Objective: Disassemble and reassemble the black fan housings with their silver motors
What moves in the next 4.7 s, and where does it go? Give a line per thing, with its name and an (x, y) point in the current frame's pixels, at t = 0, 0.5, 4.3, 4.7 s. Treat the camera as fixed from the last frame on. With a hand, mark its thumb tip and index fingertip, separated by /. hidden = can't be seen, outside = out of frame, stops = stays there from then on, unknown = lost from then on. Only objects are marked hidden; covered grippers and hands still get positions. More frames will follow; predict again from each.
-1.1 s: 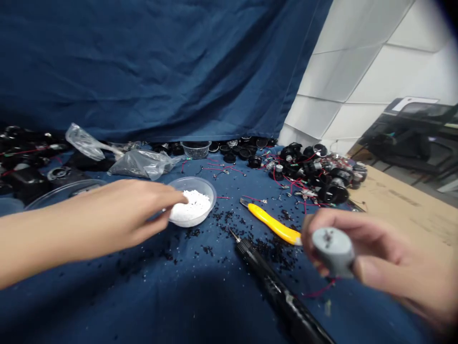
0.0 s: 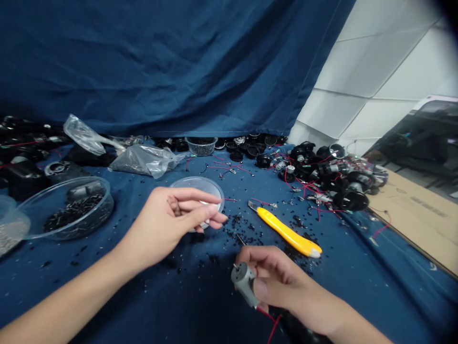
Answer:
silver motor with red wires: (245, 283) (244, 273) hidden hidden
small white plastic gear: hidden (234, 251) (158, 336) (165, 337)
left hand: (220, 206)/(221, 204) (242, 232)/(248, 234) (155, 340)/(166, 317) (168, 339)/(173, 343)
right hand: (252, 287)/(242, 278) (246, 277)/(222, 255) unknown

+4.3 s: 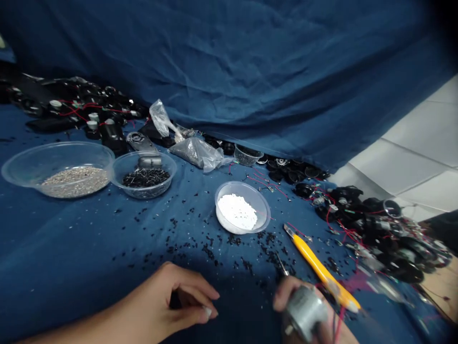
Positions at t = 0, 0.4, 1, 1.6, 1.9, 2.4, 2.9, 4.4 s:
silver motor with red wires: hidden hidden (229, 314) (219, 319) (230, 311) (234, 312) (231, 309) (211, 317)
left hand: (208, 314)/(212, 298) (218, 319)/(218, 324) (209, 320)/(206, 330) (202, 322)/(212, 313) (201, 317)/(213, 314) (206, 313)/(207, 322) (208, 310)/(210, 315) (196, 316)/(208, 314)

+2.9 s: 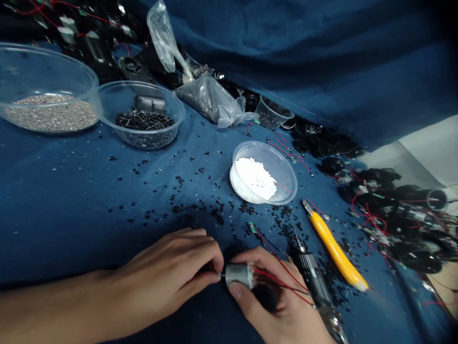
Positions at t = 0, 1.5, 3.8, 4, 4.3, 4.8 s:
silver motor with red wires: (239, 275) (219, 284) hidden hidden (290, 308) (301, 231)
left hand: (213, 272)/(216, 278) (200, 273)/(214, 276) unknown
right hand: (239, 286)/(233, 274) (212, 291)/(211, 280) (214, 268)/(225, 255) (222, 279)/(226, 280) (310, 298)/(256, 299) (396, 310)/(359, 286)

